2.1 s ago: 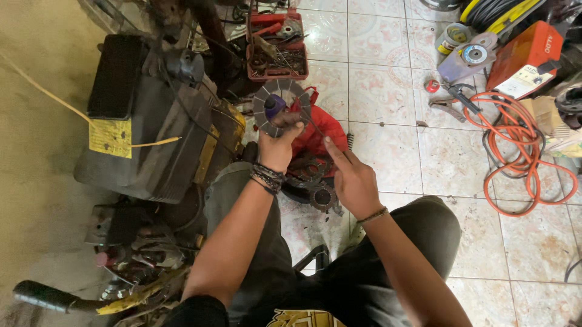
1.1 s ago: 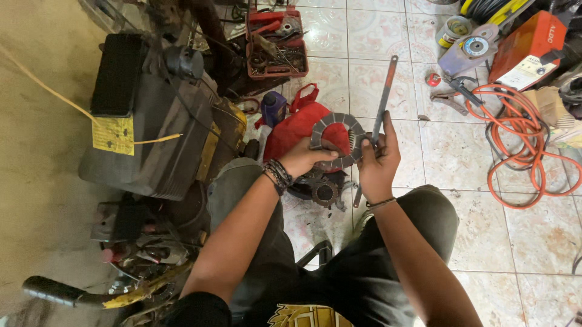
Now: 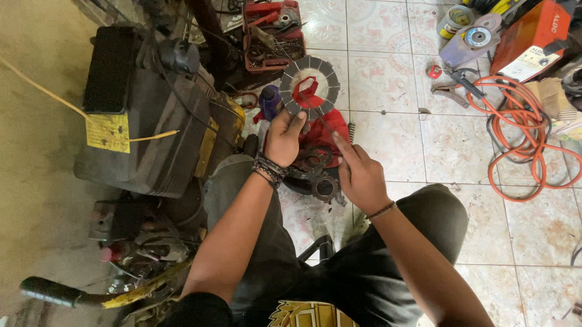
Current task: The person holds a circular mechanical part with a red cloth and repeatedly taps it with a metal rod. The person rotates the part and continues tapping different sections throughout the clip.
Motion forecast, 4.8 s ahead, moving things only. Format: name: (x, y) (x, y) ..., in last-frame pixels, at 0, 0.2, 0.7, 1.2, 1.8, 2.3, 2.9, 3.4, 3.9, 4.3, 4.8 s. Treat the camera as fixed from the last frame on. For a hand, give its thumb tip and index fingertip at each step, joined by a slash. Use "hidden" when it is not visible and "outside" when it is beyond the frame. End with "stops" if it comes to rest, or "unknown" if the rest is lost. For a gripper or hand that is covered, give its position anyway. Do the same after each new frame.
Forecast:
grey segmented clutch plate ring: (309, 87) (308, 87) (304, 87) (269, 76) (301, 84) (334, 104) (306, 103) (282, 97) (277, 93) (273, 98) (258, 89)
grey and orange hacksaw blade: (331, 134) (331, 134) (330, 135) (347, 135) (346, 130) (378, 114) (358, 119) (328, 124) (328, 127) (327, 130) (336, 132)
left hand: (304, 108)/(309, 126) (300, 109)/(306, 126) (298, 111)/(304, 129) (269, 102)/(277, 111) (293, 112)/(303, 116) (329, 136)/(329, 143) (318, 120)/(317, 117) (291, 121)/(286, 119) (288, 102)/(286, 106) (290, 115)/(286, 116) (264, 105)/(255, 103)
right hand: (343, 159)/(333, 136) (343, 160)/(332, 136) (348, 162)/(331, 137) (362, 161)/(347, 137) (356, 152)/(345, 129) (367, 129)/(392, 104) (355, 140)/(363, 109) (339, 153)/(331, 128) (344, 156)/(332, 131) (347, 159)/(329, 132) (355, 160)/(338, 135)

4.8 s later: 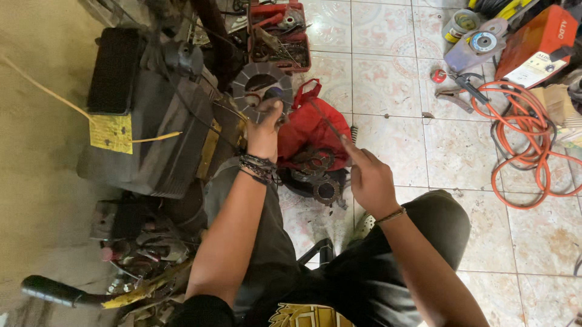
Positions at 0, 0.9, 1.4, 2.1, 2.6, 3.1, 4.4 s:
grey segmented clutch plate ring: (263, 92) (342, 131) (339, 109) (314, 92) (313, 93) (281, 82) (308, 90)
grey and orange hacksaw blade: (341, 137) (379, 131) (381, 128) (341, 140) (340, 140) (340, 144) (355, 133)
left hand: (269, 107)/(260, 106) (339, 149)/(338, 151) (332, 131)/(330, 142) (306, 113)/(311, 124) (305, 112)/(308, 130) (278, 105)/(286, 114) (297, 114)/(308, 113)
right hand: (359, 165)/(343, 140) (371, 141)/(392, 117) (376, 142)/(392, 115) (360, 164)/(345, 141) (359, 166)/(341, 141) (361, 171)/(343, 148) (370, 158)/(360, 133)

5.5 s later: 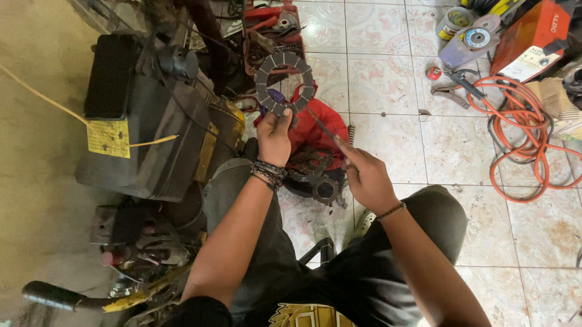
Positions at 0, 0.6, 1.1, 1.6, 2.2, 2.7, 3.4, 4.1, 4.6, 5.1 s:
grey segmented clutch plate ring: (285, 84) (274, 85) (265, 84) (271, 85) (280, 87) (313, 89) (349, 115) (349, 114) (345, 113) (342, 111)
grey and orange hacksaw blade: (333, 137) (333, 136) (322, 132) (323, 131) (322, 130) (369, 128) (376, 134) (374, 135) (368, 134) (360, 136)
left hand: (286, 111)/(294, 117) (291, 109)/(296, 115) (284, 106)/(289, 115) (284, 111)/(291, 117) (292, 112)/(301, 124) (314, 114)/(321, 122) (342, 136)/(340, 141) (343, 141)/(341, 147) (340, 141)/(338, 145) (334, 136)/(333, 142)
right hand: (352, 162)/(338, 138) (347, 165)/(337, 136) (339, 165)/(323, 136) (340, 167)/(324, 136) (336, 163)/(321, 132) (364, 141)/(384, 114) (372, 132)/(366, 145) (370, 130)/(364, 142) (361, 134)/(357, 145) (355, 137)/(348, 147)

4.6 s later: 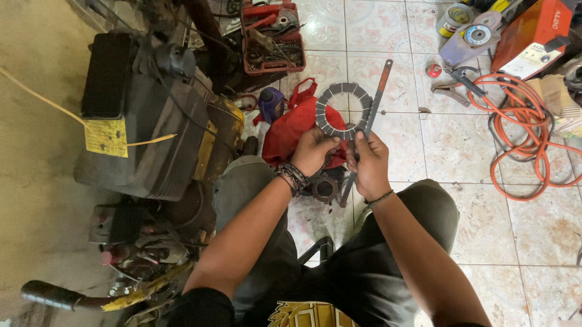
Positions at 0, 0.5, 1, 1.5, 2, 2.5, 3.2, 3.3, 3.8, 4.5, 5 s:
grey segmented clutch plate ring: (344, 111) (340, 109) (325, 99) (321, 97) (325, 100) (312, 94) (309, 91) (311, 92) (313, 93) (310, 92) (308, 92)
grey and orange hacksaw blade: (366, 132) (358, 134) (331, 146) (331, 146) (331, 144) stops
left hand: (338, 139)/(336, 143) (333, 134)/(332, 140) (317, 127)/(315, 131) (316, 123)/(316, 123) (315, 126)/(317, 130) (306, 126)/(305, 131) (301, 125)/(303, 129) (305, 124)/(302, 132) (305, 126)/(307, 131) (303, 125)/(309, 120) (303, 121)/(305, 123)
right hand: (360, 132)/(355, 143) (354, 136)/(347, 145) (336, 145)/(335, 164) (334, 146)/(335, 164) (333, 143)/(333, 162) (329, 144)/(326, 162) stops

